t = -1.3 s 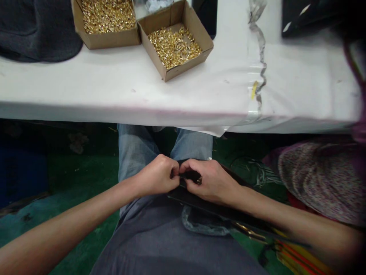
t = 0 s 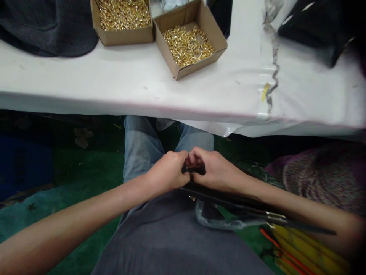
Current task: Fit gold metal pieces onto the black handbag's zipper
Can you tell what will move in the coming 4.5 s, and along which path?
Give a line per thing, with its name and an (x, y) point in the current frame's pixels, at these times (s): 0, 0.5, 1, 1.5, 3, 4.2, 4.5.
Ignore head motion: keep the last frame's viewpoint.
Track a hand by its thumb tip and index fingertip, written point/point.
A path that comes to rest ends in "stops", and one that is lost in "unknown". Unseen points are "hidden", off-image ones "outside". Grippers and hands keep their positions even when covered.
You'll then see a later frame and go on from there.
black handbag with gold clasp and beige lining: (234, 202) (231, 196) (233, 202) (227, 200) (223, 203) (223, 202) (219, 200)
left hand: (186, 174)/(190, 169) (184, 172)/(185, 173) (185, 171)/(188, 172) unknown
right hand: (194, 173)/(193, 165) (192, 174)/(200, 167) (197, 175)/(200, 170) (197, 163)/(198, 154) (196, 162)/(194, 155) (199, 170)/(190, 164) (199, 169)/(191, 163)

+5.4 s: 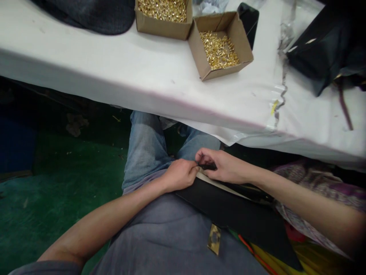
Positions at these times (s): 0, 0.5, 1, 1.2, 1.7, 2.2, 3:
black handbag with gold clasp and beige lining: (229, 202) (227, 203) (228, 208) (228, 210) (231, 208) stops
left hand: (198, 168)/(194, 175) (198, 169)/(195, 179) (196, 172)/(191, 182) stops
right hand: (206, 174)/(198, 163) (208, 167)/(204, 166) (203, 174)/(202, 172) stops

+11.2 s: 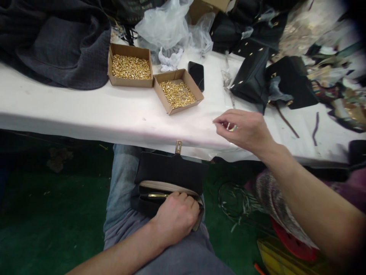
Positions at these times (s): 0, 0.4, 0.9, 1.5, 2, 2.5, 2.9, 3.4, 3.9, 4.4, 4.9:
black handbag with gold clasp and beige lining: (170, 186) (170, 186) (171, 187) (172, 189) (174, 187) (174, 187) (174, 187) (179, 186) (180, 190) (178, 187) (181, 193)
small gold metal piece: (214, 122) (203, 201) hidden hidden hidden hidden hidden hidden hidden hidden hidden
left hand: (199, 210)/(194, 213) (198, 211)/(195, 213) (197, 211)/(195, 215) (199, 215)/(197, 218) (200, 213)/(196, 216) (201, 214)/(196, 216) (201, 214)/(197, 215) (203, 217)/(197, 218) (200, 218)/(197, 220) (199, 215)/(197, 216) (169, 211)/(175, 180)
right hand: (219, 126)/(214, 128) (210, 199)/(209, 204) (204, 201)/(207, 204) (207, 202)/(209, 209) (208, 202)/(208, 209) (207, 204)/(211, 212) (208, 205)/(211, 215) (210, 211)/(218, 220) (211, 216)/(220, 228) (206, 217)/(209, 219) (207, 213)/(211, 218)

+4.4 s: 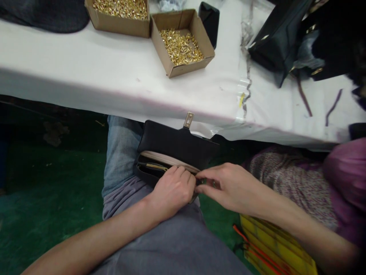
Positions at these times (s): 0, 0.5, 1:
left hand: (192, 184)/(191, 184) (162, 179)/(170, 149) (144, 172)/(140, 150)

